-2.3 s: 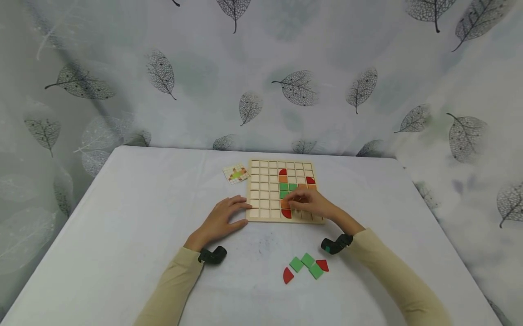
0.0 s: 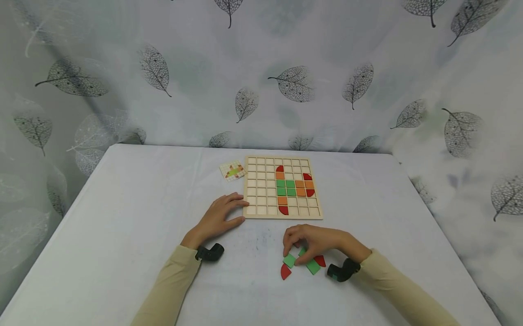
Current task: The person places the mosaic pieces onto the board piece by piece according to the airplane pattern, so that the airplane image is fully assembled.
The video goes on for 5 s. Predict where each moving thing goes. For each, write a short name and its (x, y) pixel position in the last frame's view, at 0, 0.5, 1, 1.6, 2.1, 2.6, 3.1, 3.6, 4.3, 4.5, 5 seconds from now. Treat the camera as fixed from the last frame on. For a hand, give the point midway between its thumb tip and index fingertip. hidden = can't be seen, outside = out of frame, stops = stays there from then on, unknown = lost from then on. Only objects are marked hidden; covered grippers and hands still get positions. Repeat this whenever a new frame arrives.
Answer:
green square tile: (289, 261) (287, 255) (284, 245) (281, 223) (278, 207) (276, 194) (273, 192) stops
right hand: (293, 262) (291, 258) (288, 245) (285, 226) (283, 207) (279, 196) (276, 192) (275, 193) (277, 197) (278, 200) (285, 216)

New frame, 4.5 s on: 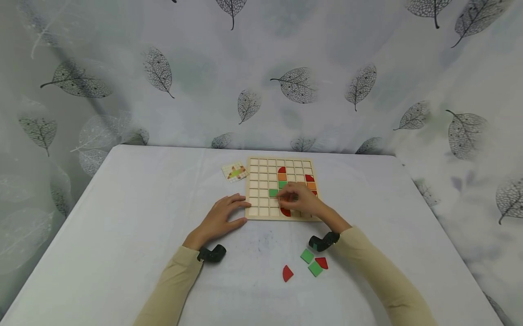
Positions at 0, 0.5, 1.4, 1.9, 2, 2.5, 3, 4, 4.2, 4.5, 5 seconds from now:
green square tile: (307, 256) (307, 256) (307, 256) (307, 256) (307, 256) (302, 252) (301, 253) (294, 231) (291, 226) (288, 220) (285, 205)
right hand: (281, 201) (287, 217) (304, 248) (306, 254) (307, 256) (303, 253) (302, 257) (295, 234) (294, 229) (291, 224) (287, 207)

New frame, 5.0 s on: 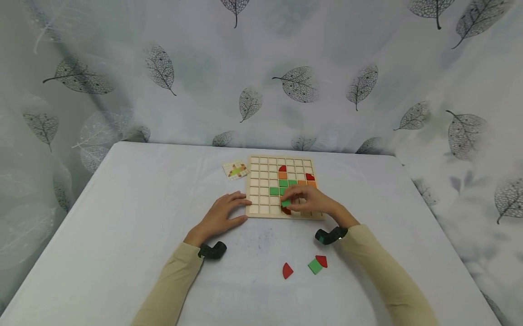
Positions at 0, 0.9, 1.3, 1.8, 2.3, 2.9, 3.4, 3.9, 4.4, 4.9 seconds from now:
green square tile: (286, 203) (280, 188) (276, 185) stops
right hand: (288, 205) (282, 188) (277, 186) (276, 185) (276, 184) (276, 187) (282, 190) (288, 200) (294, 210) (299, 227)

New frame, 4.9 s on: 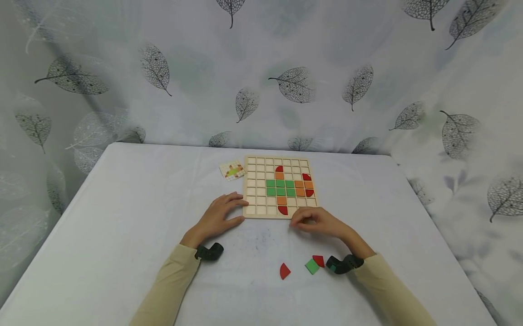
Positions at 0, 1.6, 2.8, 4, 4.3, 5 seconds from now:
green square tile: (312, 266) (310, 264) (306, 254) (287, 218) (282, 208) (270, 195)
right hand: (296, 227) (309, 262) (308, 257) (290, 220) (283, 209) (272, 196)

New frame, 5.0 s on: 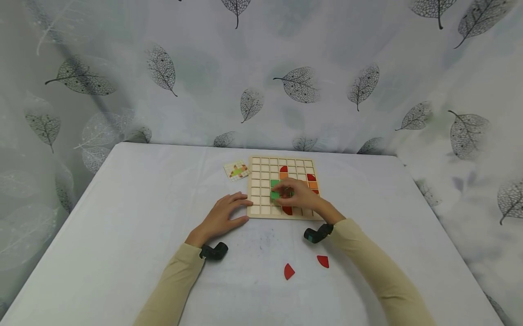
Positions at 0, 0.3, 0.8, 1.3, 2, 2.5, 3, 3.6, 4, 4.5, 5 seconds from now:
right hand: (277, 197) (274, 193) (268, 193) (267, 193) (273, 201) (280, 209) (292, 217) (305, 232) (318, 246) (324, 262) (320, 261)

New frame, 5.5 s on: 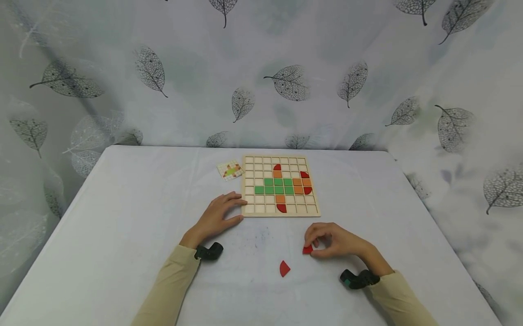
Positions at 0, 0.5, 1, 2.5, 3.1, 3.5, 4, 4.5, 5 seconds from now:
red quarter-circle tile: (308, 249) (301, 242) (292, 235) (269, 196) (263, 186) (259, 183) stops
right hand: (312, 253) (306, 246) (295, 239) (271, 199) (265, 188) (262, 185) stops

